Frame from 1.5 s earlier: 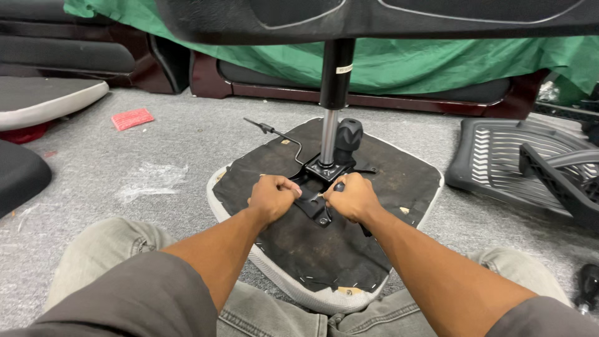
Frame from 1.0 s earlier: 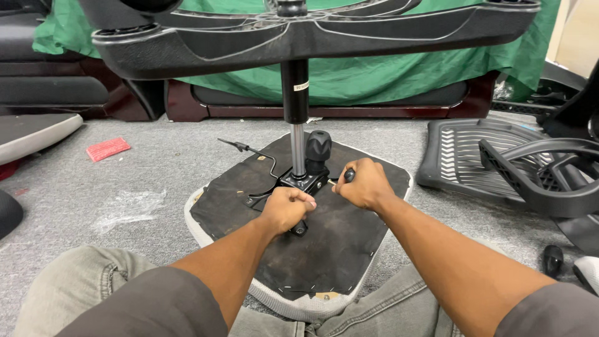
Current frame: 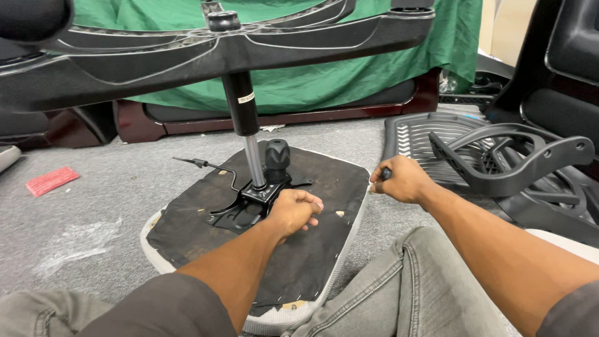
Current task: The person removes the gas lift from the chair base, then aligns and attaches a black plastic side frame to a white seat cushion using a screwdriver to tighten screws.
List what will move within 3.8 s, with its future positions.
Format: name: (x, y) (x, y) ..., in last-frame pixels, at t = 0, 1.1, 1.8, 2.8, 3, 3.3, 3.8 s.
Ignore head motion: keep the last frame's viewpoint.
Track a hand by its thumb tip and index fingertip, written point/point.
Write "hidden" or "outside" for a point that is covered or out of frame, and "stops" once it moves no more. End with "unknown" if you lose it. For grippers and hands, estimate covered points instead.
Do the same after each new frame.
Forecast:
black-handled screwdriver: (387, 174) (471, 216) (479, 238) (398, 182) (368, 186) (348, 215) (353, 236)
small metal screw: (371, 190) (440, 224) hidden hidden hidden hidden hidden
left hand: (319, 206)/(320, 208) (367, 215)/(366, 215) (369, 225)/(369, 226) (308, 215)/(309, 215) (284, 215)/(287, 216) (257, 220)/(259, 221) (259, 221)/(227, 207)
right hand: (373, 191)/(376, 184) (443, 226)/(451, 227) (459, 247)/(458, 247) (389, 191)/(388, 188) (367, 196)/(363, 190) (354, 223)/(348, 224) (369, 258)/(367, 244)

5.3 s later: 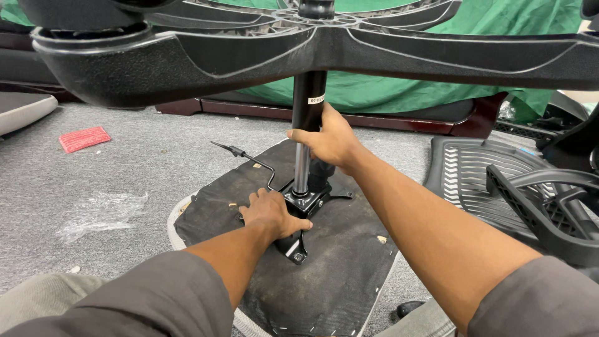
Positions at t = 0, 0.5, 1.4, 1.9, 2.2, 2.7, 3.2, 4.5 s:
white seat cushion with black underside: (290, 239) (290, 239) (290, 239) (290, 239) (290, 239) (290, 239) (290, 239) (330, 226)
wheeled chair base with gas lift and seat mechanism: (309, 103) (305, 103) (193, 106) (114, 109) (62, 126) (19, 142) (41, 140) (73, 135)
left hand: (311, 228)/(278, 206) (307, 227)/(274, 203) (231, 234)/(195, 217) (170, 235)/(134, 225) (139, 249)/(95, 240) (116, 255)/(74, 256) (130, 251)/(84, 245) (262, 215)/(232, 192)
right hand: (289, 135)/(303, 117) (285, 134)/(300, 114) (184, 144)/(203, 117) (113, 148)/(134, 116) (70, 163)/(88, 135) (29, 181)/(36, 141) (51, 178)/(62, 141) (291, 228)/(309, 204)

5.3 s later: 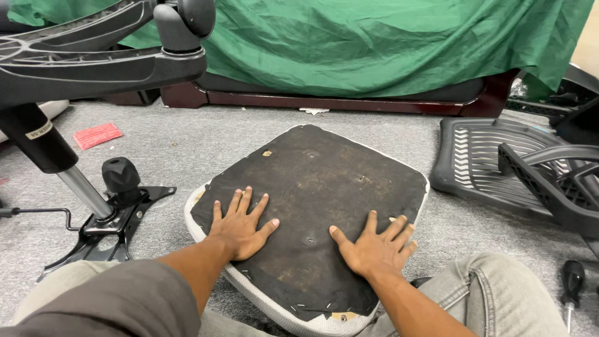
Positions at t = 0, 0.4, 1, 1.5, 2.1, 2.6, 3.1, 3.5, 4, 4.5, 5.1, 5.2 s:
white seat cushion with black underside: (311, 220) (307, 221) (301, 208) (317, 207) (306, 205) stops
left hand: (277, 221)/(266, 194) (256, 205)/(234, 185) (254, 202)/(215, 189) (262, 222)/(207, 217) (270, 220)/(249, 197) (289, 217)/(271, 191) (289, 216)/(271, 190) (290, 218)/(273, 193) (327, 218)/(306, 194) (385, 214)/(363, 193) (424, 207)/(403, 196) (422, 208)/(401, 197)
right hand: (333, 231)/(375, 214) (348, 239)/(401, 223) (353, 214)/(385, 189) (362, 202)/(380, 175) (351, 211)/(364, 191) (336, 220)/(354, 195) (335, 218)/(353, 193) (340, 224)/(355, 196) (367, 226)/(377, 203) (454, 210)/(477, 195) (579, 188)/(570, 220) (580, 194)/(573, 221)

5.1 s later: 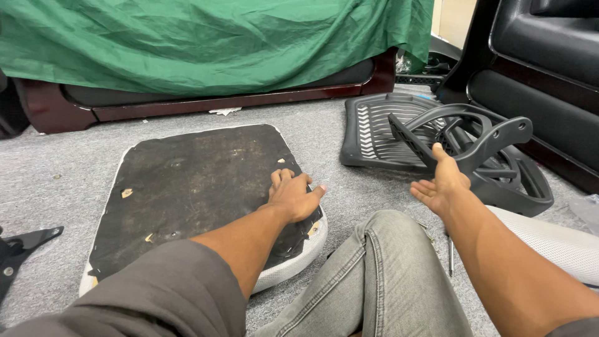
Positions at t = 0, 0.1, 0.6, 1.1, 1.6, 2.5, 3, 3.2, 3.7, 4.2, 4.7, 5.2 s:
white seat cushion with black underside: (206, 206) (206, 206) (206, 206) (206, 206) (206, 206) (203, 214) (200, 217) (201, 218) (195, 217) (181, 227) stops
black plastic armrest side frame: (457, 139) (457, 139) (459, 146) (415, 146) (371, 127) (294, 129) (313, 130) (312, 127) (293, 141) (295, 126) (267, 167) (225, 184)
left hand: (324, 189)/(308, 182) (323, 190)/(306, 184) (304, 199)/(289, 194) (289, 207)/(276, 202) (275, 208)/(263, 201) (286, 297)/(293, 222) (280, 296)/(301, 222) (282, 294)/(299, 222) (278, 287)/(288, 218) (265, 289)/(279, 229) (173, 179)/(131, 161) (182, 230)/(164, 230)
right hand: (437, 147)/(440, 174) (440, 151)/(443, 174) (438, 165)/(441, 170) (405, 168)/(411, 164) (364, 169)/(375, 159) (288, 112)/(317, 133) (332, 68)/(323, 81) (331, 88)/(328, 90) (287, 122)/(304, 126) (280, 73)/(287, 84) (223, 165)/(232, 146) (190, 237)/(189, 214)

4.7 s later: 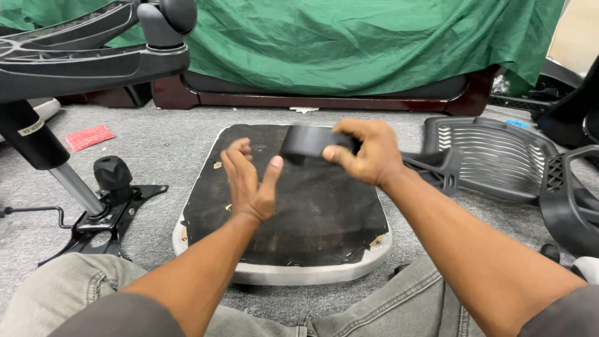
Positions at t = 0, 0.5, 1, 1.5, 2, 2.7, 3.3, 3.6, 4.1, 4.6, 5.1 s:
white seat cushion with black underside: (285, 198) (285, 198) (285, 198) (285, 198) (285, 198) (285, 198) (285, 198) (285, 198) (286, 197) (287, 194) (317, 184)
black plastic armrest side frame: (374, 159) (332, 168) (323, 176) (316, 180) (318, 180) (256, 169) (195, 182) (196, 187) (194, 187) (193, 186) (213, 170)
left hand: (280, 157)/(247, 137) (278, 204)/(260, 201) (281, 216)/(256, 216) (316, 238)/(290, 215) (315, 244)/(291, 233) (274, 220)/(251, 215) (238, 215)/(214, 219) (232, 213)/(200, 208) (229, 214)/(218, 220) (231, 212)/(216, 216) (244, 163)/(241, 163)
right hand: (323, 153)/(334, 137) (282, 212)/(284, 191) (310, 217)/(323, 200) (368, 195)/(391, 173) (369, 199)/(392, 195) (299, 207)/(315, 182) (286, 214)/(299, 187) (310, 208)/(321, 185) (345, 203)/(379, 198) (349, 199)/(370, 215) (384, 193)/(403, 209)

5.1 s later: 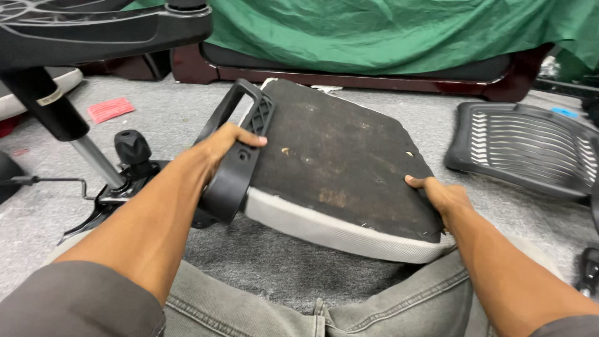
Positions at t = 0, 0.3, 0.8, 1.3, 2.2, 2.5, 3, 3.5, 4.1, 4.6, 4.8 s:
white seat cushion with black underside: (342, 168) (362, 164) (369, 170) (368, 171) (369, 169) (368, 168) (366, 168) (363, 167) (349, 162) (357, 168) (358, 169)
black plastic armrest side frame: (232, 152) (257, 147) (260, 156) (260, 154) (261, 155) (261, 154) (263, 155) (258, 154) (248, 157) (255, 162) (257, 165)
left hand: (264, 145)/(260, 146) (287, 116)/(288, 121) (293, 133)/(295, 138) (292, 132)/(293, 136) (290, 136)/(289, 141) (292, 134)/(290, 138) (292, 137)/(286, 140) (290, 137)/(284, 140) (273, 149)/(266, 153) (283, 160)/(274, 165) (286, 162)/(279, 164)
right hand: (410, 181)/(429, 199) (427, 178)/(452, 197) (440, 179)/(460, 200) (436, 177)/(464, 185) (434, 181)/(454, 201) (433, 182)/(456, 202) (429, 184)/(447, 206) (424, 190)/(449, 192) (409, 201)/(438, 185) (419, 198)/(431, 200) (419, 196)/(430, 202)

